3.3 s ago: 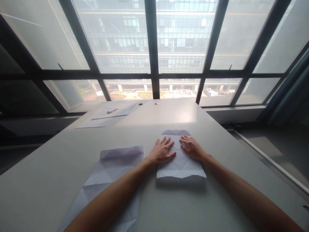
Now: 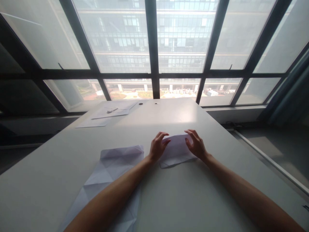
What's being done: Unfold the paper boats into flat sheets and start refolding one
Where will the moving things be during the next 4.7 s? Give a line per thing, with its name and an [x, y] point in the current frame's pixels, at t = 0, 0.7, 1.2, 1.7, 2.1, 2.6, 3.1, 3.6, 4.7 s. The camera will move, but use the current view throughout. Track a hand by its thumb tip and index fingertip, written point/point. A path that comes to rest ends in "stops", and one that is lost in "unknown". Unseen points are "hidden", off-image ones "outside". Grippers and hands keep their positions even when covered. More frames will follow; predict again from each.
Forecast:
creased white paper sheet: [177, 150] [179, 145] [179, 143] [177, 139] [178, 141] [179, 140] [180, 139] [181, 145] [177, 146]
left hand: [171, 139]/[170, 137] [170, 138]/[170, 135] [167, 136]/[169, 134] [163, 133]/[164, 128] [164, 134]/[165, 129] [164, 133]/[162, 130] [164, 135]/[163, 130] [172, 147]/[174, 143] [176, 154]/[179, 143]
right hand: [187, 138]/[185, 132] [192, 137]/[187, 136] [194, 133]/[191, 132] [193, 136]/[191, 132] [195, 136]/[190, 136] [194, 136]/[190, 133] [193, 135]/[191, 132] [190, 138]/[187, 136] [177, 149]/[176, 139]

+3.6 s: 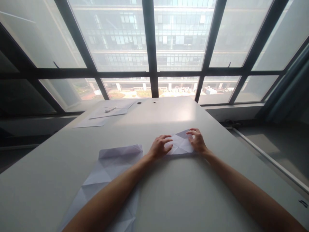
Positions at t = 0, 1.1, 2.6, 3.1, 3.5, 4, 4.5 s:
left hand: [171, 145]/[173, 142] [175, 152]/[178, 141] [174, 150]/[177, 142] stops
right hand: [189, 137]/[186, 134] [176, 147]/[175, 137] stops

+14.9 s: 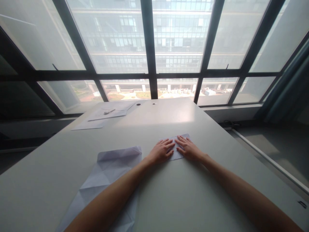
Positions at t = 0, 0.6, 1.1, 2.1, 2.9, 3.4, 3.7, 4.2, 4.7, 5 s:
creased white paper sheet: [175, 147] [176, 148] [176, 148] [179, 147] [170, 149] [168, 149] [167, 149] [174, 151] stops

